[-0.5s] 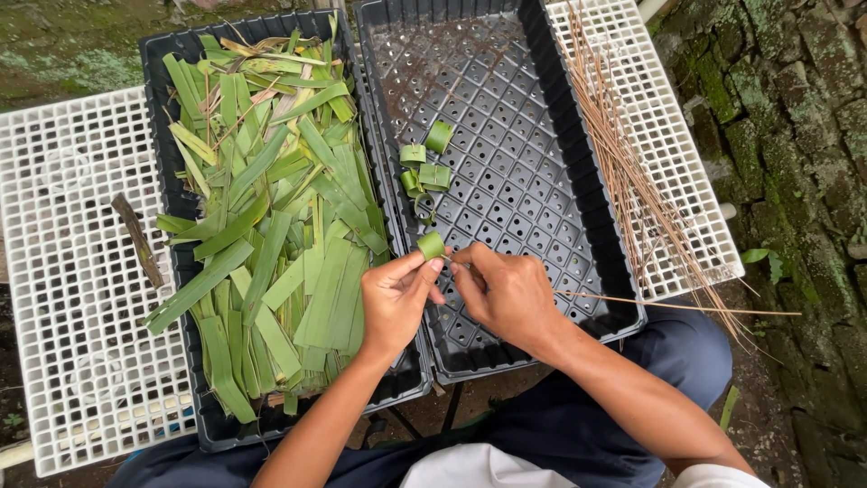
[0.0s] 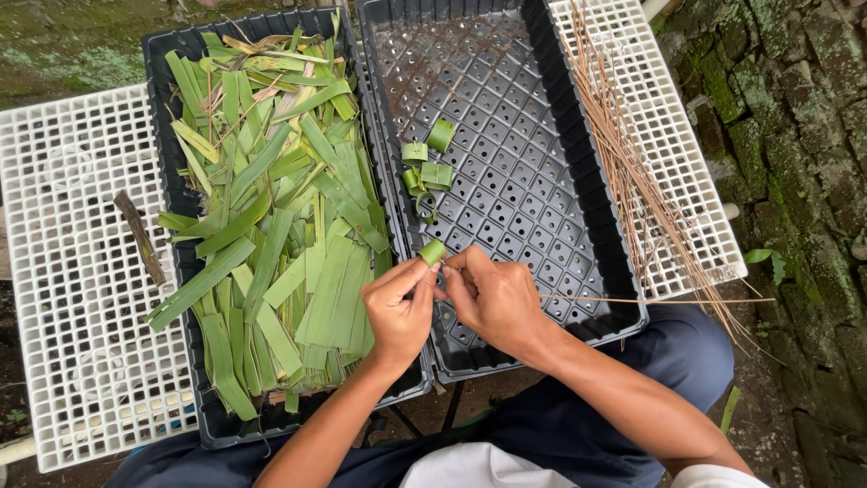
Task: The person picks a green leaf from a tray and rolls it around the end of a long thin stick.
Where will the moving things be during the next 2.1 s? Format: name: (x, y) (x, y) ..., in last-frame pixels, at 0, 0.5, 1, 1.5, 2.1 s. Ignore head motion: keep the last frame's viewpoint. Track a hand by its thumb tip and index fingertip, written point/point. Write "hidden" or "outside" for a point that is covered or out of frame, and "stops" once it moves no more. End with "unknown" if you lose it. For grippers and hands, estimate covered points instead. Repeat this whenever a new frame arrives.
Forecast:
long thin brown stick: (607, 300) (620, 304) (613, 306) (617, 291) (611, 270)
right hand: (456, 268)/(451, 274) (449, 269)/(443, 278) (440, 263)/(436, 267) (452, 258)/(441, 257) (458, 255)/(451, 258)

